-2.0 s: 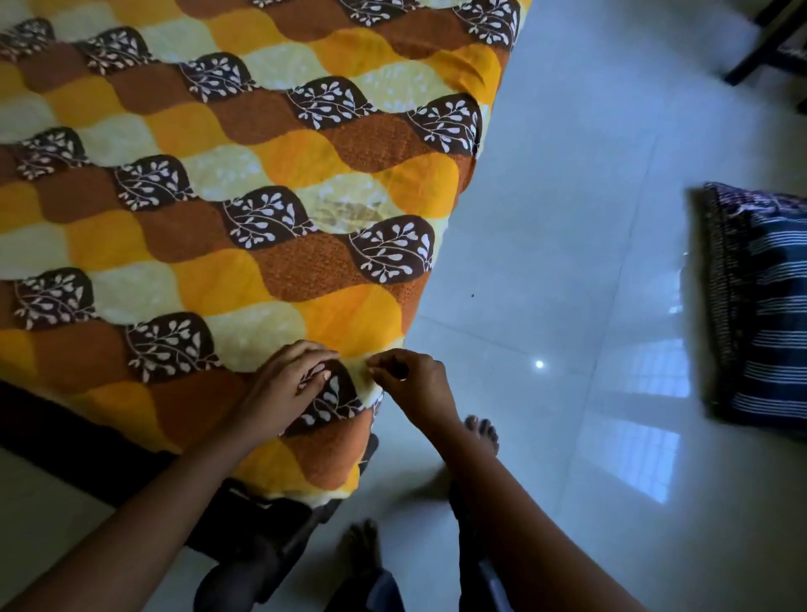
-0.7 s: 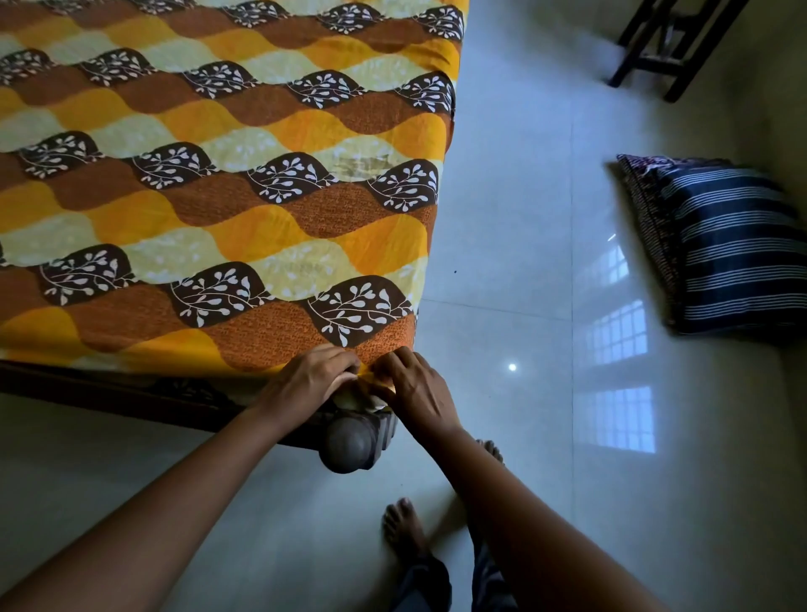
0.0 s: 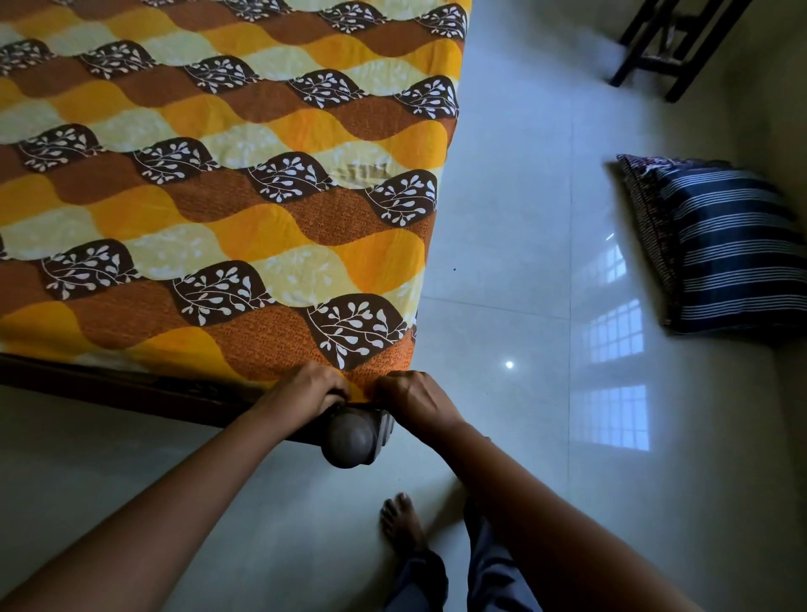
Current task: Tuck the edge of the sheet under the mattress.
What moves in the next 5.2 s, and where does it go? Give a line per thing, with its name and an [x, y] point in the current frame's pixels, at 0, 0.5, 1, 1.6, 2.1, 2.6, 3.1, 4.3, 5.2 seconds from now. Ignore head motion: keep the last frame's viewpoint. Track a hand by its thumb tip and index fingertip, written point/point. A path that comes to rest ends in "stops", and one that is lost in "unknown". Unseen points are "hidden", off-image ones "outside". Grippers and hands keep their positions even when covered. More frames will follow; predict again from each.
orange and brown patterned bedsheet: [221, 183] [241, 196] [218, 183] [196, 205] [199, 181] [266, 149] [299, 218] [229, 65] [229, 65]
left hand: [341, 394]/[353, 388] [342, 404]/[358, 387] [344, 399]/[348, 392] [261, 392]/[272, 380] [294, 365]/[298, 357] [398, 337]/[400, 340] [379, 390]/[399, 354] [421, 325]/[420, 324] outside
right hand: [381, 396]/[380, 396] [394, 388]/[395, 384] [391, 395]/[390, 396] [340, 375]/[341, 374] [365, 350]/[356, 346] [464, 307]/[448, 304] [437, 285]/[407, 301] [483, 266]/[471, 269] outside

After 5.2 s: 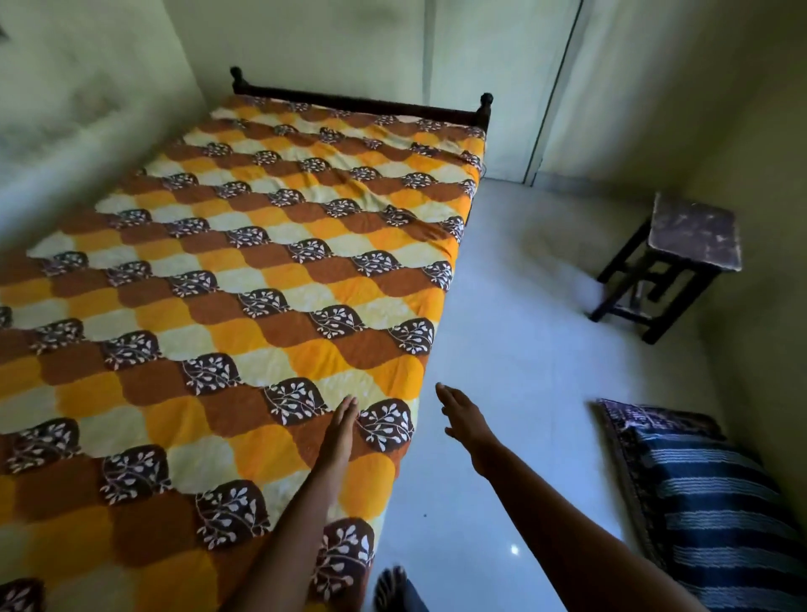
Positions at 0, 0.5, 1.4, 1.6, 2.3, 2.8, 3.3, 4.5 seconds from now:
orange and brown patterned bedsheet: [240, 290] [240, 290] [364, 207] [369, 207] [371, 233] [362, 213] [387, 159] [392, 164]
left hand: [365, 398]/[365, 398] [382, 279]/[364, 280] [401, 263]/[389, 253] [401, 264]/[390, 254] [401, 264]/[391, 251] [408, 258]/[398, 258] [471, 191]/[464, 196] [464, 156]/[455, 171]
right hand: [437, 380]/[433, 385] [429, 253]/[426, 262] [430, 212]/[440, 201] [442, 227]/[460, 226] [434, 252]/[454, 251] [450, 268]/[449, 271] [507, 175]/[500, 175] [437, 152]/[420, 152]

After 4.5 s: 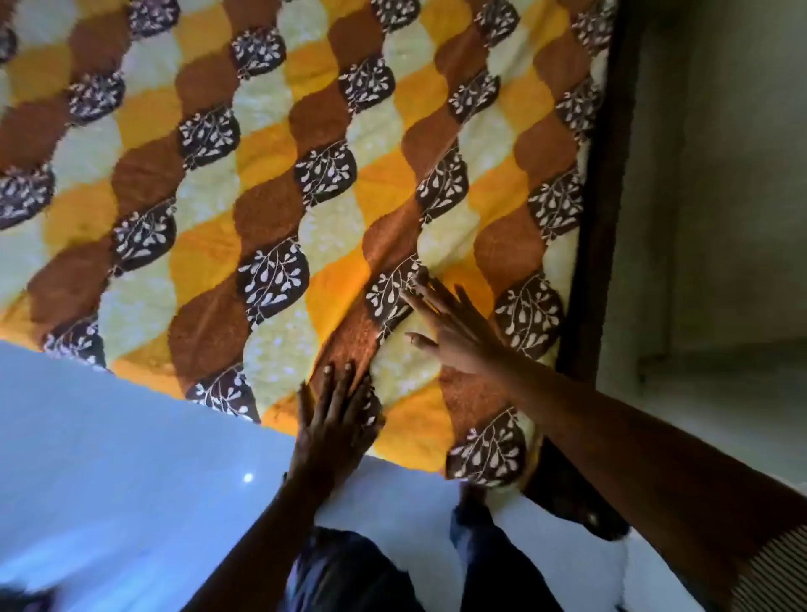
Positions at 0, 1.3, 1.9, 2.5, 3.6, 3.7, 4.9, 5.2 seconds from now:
orange and brown patterned bedsheet: [290, 208] [392, 202] [391, 199] [366, 193] [368, 192] [364, 196] [360, 181] [360, 181]
left hand: [380, 415]/[366, 390] [532, 440]/[517, 426] [521, 416]/[510, 409] [551, 343]/[547, 324] [481, 479]/[497, 488] [493, 490]/[510, 500] [471, 485]/[469, 478] [522, 337]/[514, 336]
right hand: [410, 342]/[406, 296] [536, 385]/[522, 386] [561, 366]/[537, 364] [558, 293]/[545, 297] [528, 427]/[518, 430] [531, 430]/[518, 434] [516, 401]/[501, 406] [545, 287]/[528, 295]

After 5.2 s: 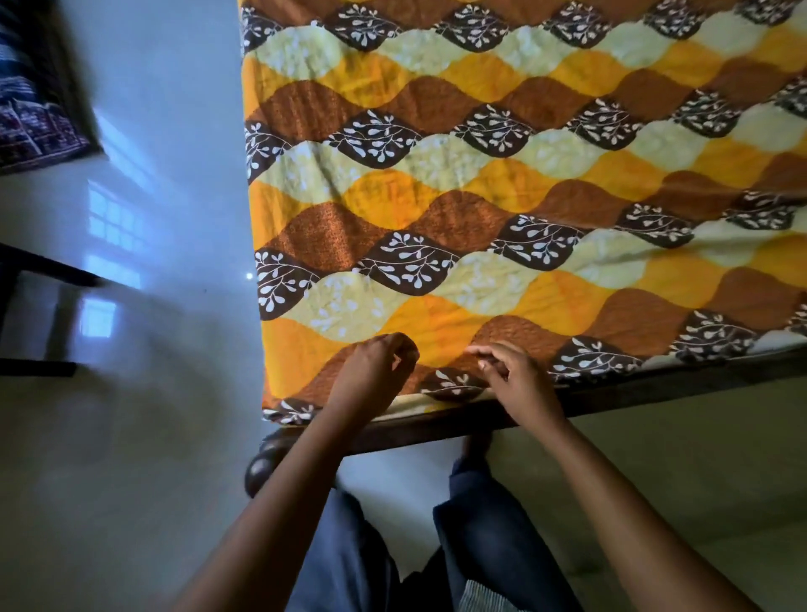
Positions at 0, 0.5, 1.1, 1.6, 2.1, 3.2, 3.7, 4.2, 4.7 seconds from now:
orange and brown patterned bedsheet: [523, 189] [521, 184] [528, 189] [529, 188] [529, 188] [501, 192] [497, 191] [504, 131] [504, 131]
left hand: [414, 347]/[414, 346] [590, 347]/[580, 329] [570, 370]/[565, 369] [590, 365]/[559, 376] [468, 407]/[476, 387] [427, 406]/[416, 414] [373, 388]/[340, 403] [383, 377]/[383, 360] [302, 158]/[265, 135]
right hand: [481, 361]/[465, 349] [620, 374]/[601, 351] [618, 371]/[600, 367] [622, 368]/[605, 374] [545, 383]/[533, 372] [479, 397]/[477, 400] [414, 401]/[418, 400] [436, 372]/[421, 367] [387, 164]/[391, 138]

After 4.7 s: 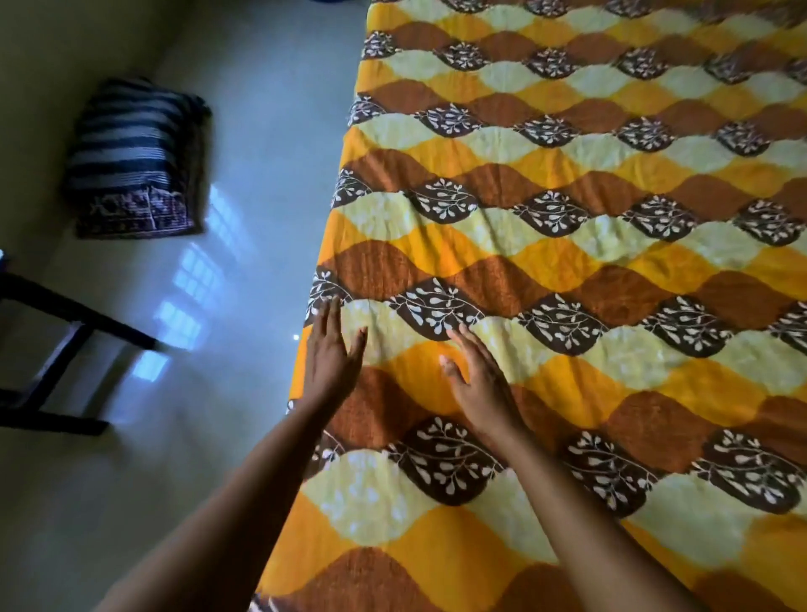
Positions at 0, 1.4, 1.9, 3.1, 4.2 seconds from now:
orange and brown patterned bedsheet: [567, 265] [554, 232] [539, 224] [525, 318] [461, 297]
left hand: [360, 321]/[331, 291] [318, 209]/[331, 204] [315, 208]/[352, 207] [289, 336]/[323, 334] [285, 486]/[281, 507]
right hand: [442, 344]/[451, 315] [397, 187]/[419, 171] [336, 196]/[354, 172] [289, 357]/[290, 324] [291, 437]/[291, 426]

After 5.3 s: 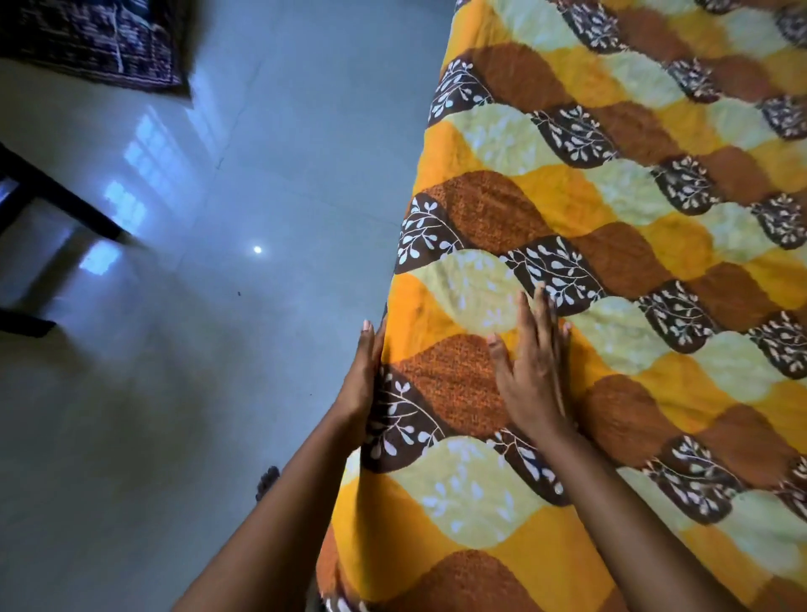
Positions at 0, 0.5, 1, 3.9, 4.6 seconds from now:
orange and brown patterned bedsheet: [593, 278] [623, 298] outside outside outside
left hand: [376, 320]/[405, 315] [368, 339]/[399, 341] [340, 490]/[351, 459] outside outside
right hand: [489, 329]/[516, 289] [382, 343]/[404, 299] [443, 516]/[422, 466] outside outside

